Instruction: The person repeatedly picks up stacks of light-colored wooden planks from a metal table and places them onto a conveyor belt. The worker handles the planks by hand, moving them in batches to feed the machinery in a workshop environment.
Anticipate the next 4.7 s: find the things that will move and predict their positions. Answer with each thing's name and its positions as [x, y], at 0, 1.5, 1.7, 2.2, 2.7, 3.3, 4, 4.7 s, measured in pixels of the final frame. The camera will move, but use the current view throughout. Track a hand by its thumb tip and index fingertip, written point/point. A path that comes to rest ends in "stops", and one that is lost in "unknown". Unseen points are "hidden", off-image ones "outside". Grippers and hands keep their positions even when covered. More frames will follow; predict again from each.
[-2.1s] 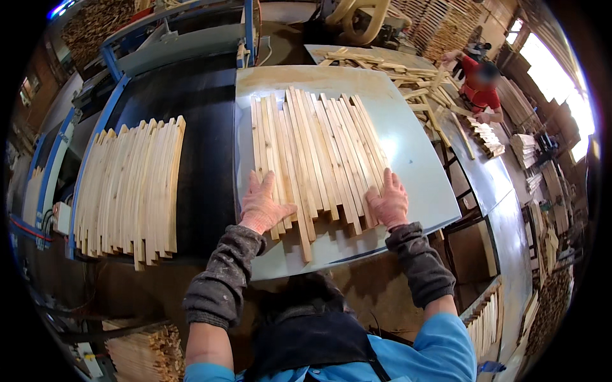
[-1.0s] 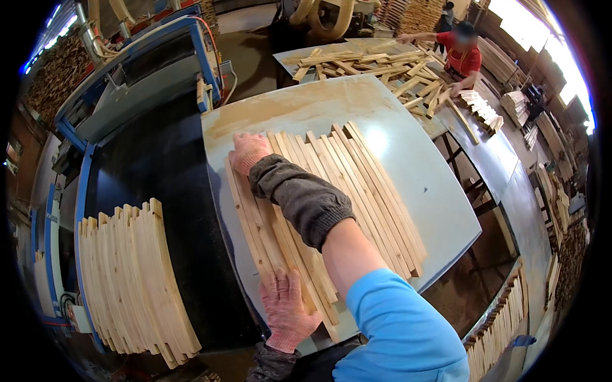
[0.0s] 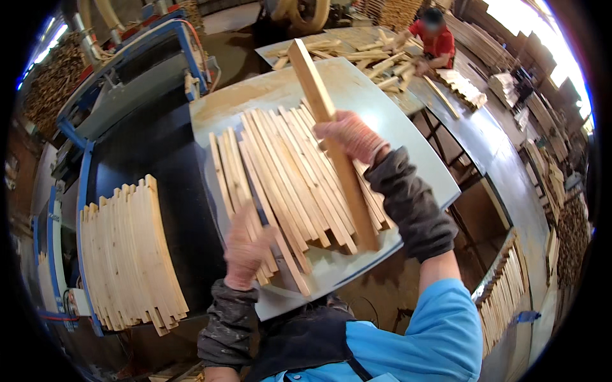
single wide wooden plank: [335, 145] [380, 174] stops
batch of pale wooden strips: [260, 202] [221, 212] [202, 225] [186, 230] [177, 236] stops
small batch of pale wooden strips: [320, 181] [320, 181] [320, 181] [320, 181] [320, 181] [320, 181] [312, 171] [265, 206]
left hand: [267, 231]/[245, 206] [241, 283]/[212, 260] [232, 301]/[204, 273] [177, 304]/[160, 288] [98, 315]/[82, 317] [86, 311]/[76, 303] [209, 287]/[206, 272] [255, 244]/[232, 224]
right hand: [312, 131]/[316, 132] [250, 214]/[268, 211] [226, 229]/[245, 222] [212, 238]/[225, 222] [303, 196]/[302, 168] [309, 206]/[308, 191] [338, 165]/[356, 150] [287, 201]/[303, 191]

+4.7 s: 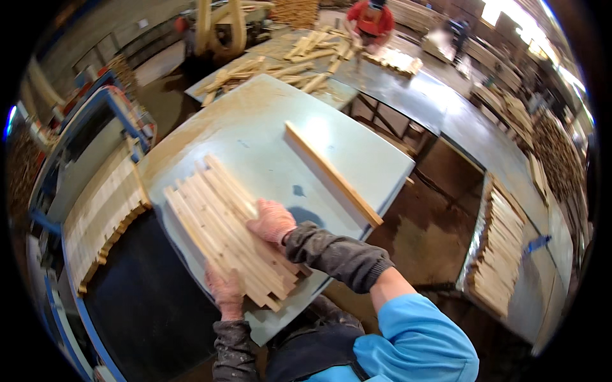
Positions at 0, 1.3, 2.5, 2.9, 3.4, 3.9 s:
single wide wooden plank: [335, 174] outside hidden hidden hidden hidden
small batch of pale wooden strips: [232, 232] hidden [218, 217] stops
left hand: [234, 271]/[207, 258] [356, 338]/[364, 325] [392, 369]/[382, 360] [342, 354]/[338, 354] [329, 337]/[320, 340] [373, 265]/[370, 267]
right hand: [250, 221]/[263, 208] [417, 377]/[412, 379] [382, 381]/outside [413, 346]/[413, 351] [408, 330]/[406, 333] [431, 292]/[425, 298]

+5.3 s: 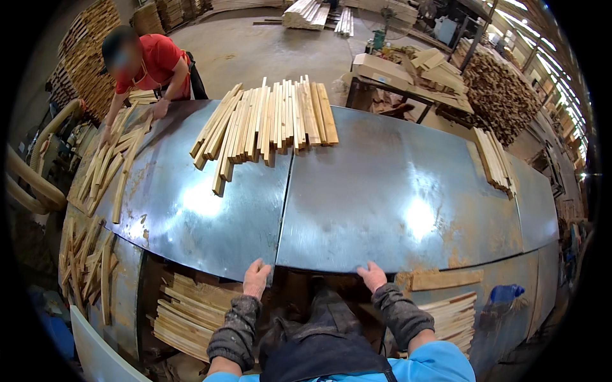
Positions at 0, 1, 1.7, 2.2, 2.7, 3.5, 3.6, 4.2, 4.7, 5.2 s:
large batch of pale wooden strips: [285, 117] [289, 122] [285, 123] [285, 123] [289, 125] [324, 67] [324, 40] [337, 106] stops
tan wooden plank: [304, 113] [304, 113] [308, 114] [309, 111] [309, 112] [368, 73] [364, 44] [385, 114] [386, 103] [392, 111]
light brown wooden strip: [326, 113] [325, 102] [322, 108] [322, 105] [321, 110] [382, 64] [381, 39] [405, 111] stops
left hand: [269, 267]/[265, 266] [251, 164]/[234, 169] [250, 166]/[232, 169] [251, 145]/[244, 145] [261, 129]/[242, 127] [268, 53]/[259, 62] [268, 24]/[265, 37] [241, 114]/[234, 117] [380, 142]/[369, 126] [379, 117]/[364, 109]
right hand: [359, 269]/[366, 266] [319, 135]/[330, 135] [319, 141]/[328, 133] [315, 126]/[327, 122] [310, 129]/[327, 124] [370, 71]/[401, 95] [368, 41]/[400, 61] [380, 118]/[399, 116] [369, 87]/[373, 87] [373, 58]/[375, 56]

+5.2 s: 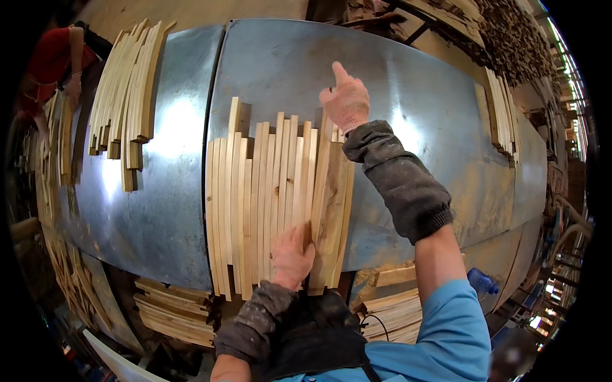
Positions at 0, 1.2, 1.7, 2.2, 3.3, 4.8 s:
large batch of pale wooden strips: [273, 201] [273, 201] [273, 201] [273, 201] [273, 201] [277, 222]
tan wooden plank: [332, 212] [387, 263] [404, 290] [409, 289] [419, 300] hidden
narrow pale wooden plank: [319, 191] [346, 209] [341, 210] [306, 241] [422, 280] hidden
light brown wooden strip: [346, 215] [346, 215] [346, 215] [346, 215] [346, 215] [348, 232]
left hand: [311, 247]/[301, 224] [326, 266]/[325, 230] [321, 256]/[318, 220] [300, 278]/[296, 242] [321, 286]/[323, 264] [224, 237]/[218, 214]
right hand: [328, 89]/[334, 72] [378, 271]/[373, 275] [400, 288]/[405, 290] [407, 290]/[420, 292] [393, 285]/[390, 285] [330, 237]/[346, 214]

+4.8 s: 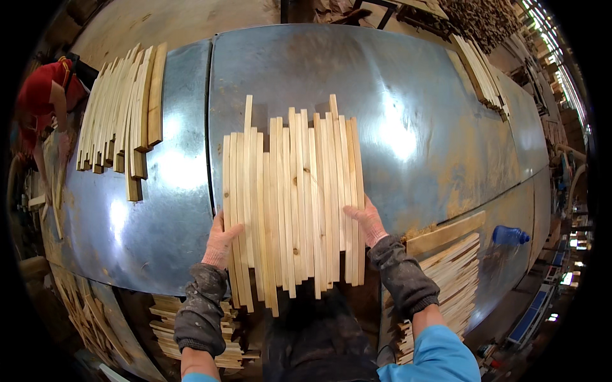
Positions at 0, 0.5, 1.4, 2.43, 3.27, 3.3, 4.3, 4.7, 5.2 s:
small batch of pale wooden strips: hidden hidden [132, 332] [165, 298] [179, 350] [181, 353] [185, 361] stops
large batch of pale wooden strips: [292, 205] [283, 199] [180, 229] [169, 240] [174, 305] [174, 308] [176, 326] stops
yellowish wooden plank: hidden hidden hidden hidden hidden hidden [176, 319] [178, 325] [187, 329]
light brown wooden strip: [360, 199] [347, 170] [164, 179] [172, 213] [171, 304] [171, 307] [177, 324] [174, 319] [171, 321]
left hand: [241, 223]/[233, 209] [241, 230]/[235, 214] [183, 267]/[177, 267] [163, 277]/[152, 288] [188, 358]/[184, 366] [189, 361]/[186, 369] [190, 327]/[186, 329] [193, 322]/[186, 329] [208, 325]/[200, 333]
right hand: [345, 207]/[353, 192] [343, 191]/[336, 180] [180, 186]/[175, 187] [173, 218]/[170, 215] [171, 300]/[166, 293] [171, 303]/[166, 297] [171, 321]/[171, 320] [171, 317]/[172, 315] [179, 317]/[175, 317]

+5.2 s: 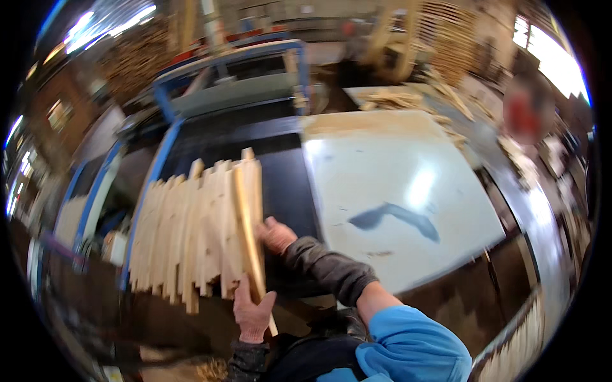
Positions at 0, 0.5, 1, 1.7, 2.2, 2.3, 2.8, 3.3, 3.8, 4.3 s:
yellowish wooden plank: [251, 248] [387, 313] outside outside hidden hidden hidden hidden hidden hidden
left hand: [272, 295]/[246, 277] [338, 358]/[344, 334] [320, 357]/[318, 356] [344, 359]/[341, 360] [334, 380]/[329, 377] [324, 381]/[320, 379] outside outside outside unknown
right hand: [259, 237]/[256, 228] [356, 333]/[354, 327] outside outside outside outside [369, 355]/[370, 359] [275, 363]/[281, 359] outside outside

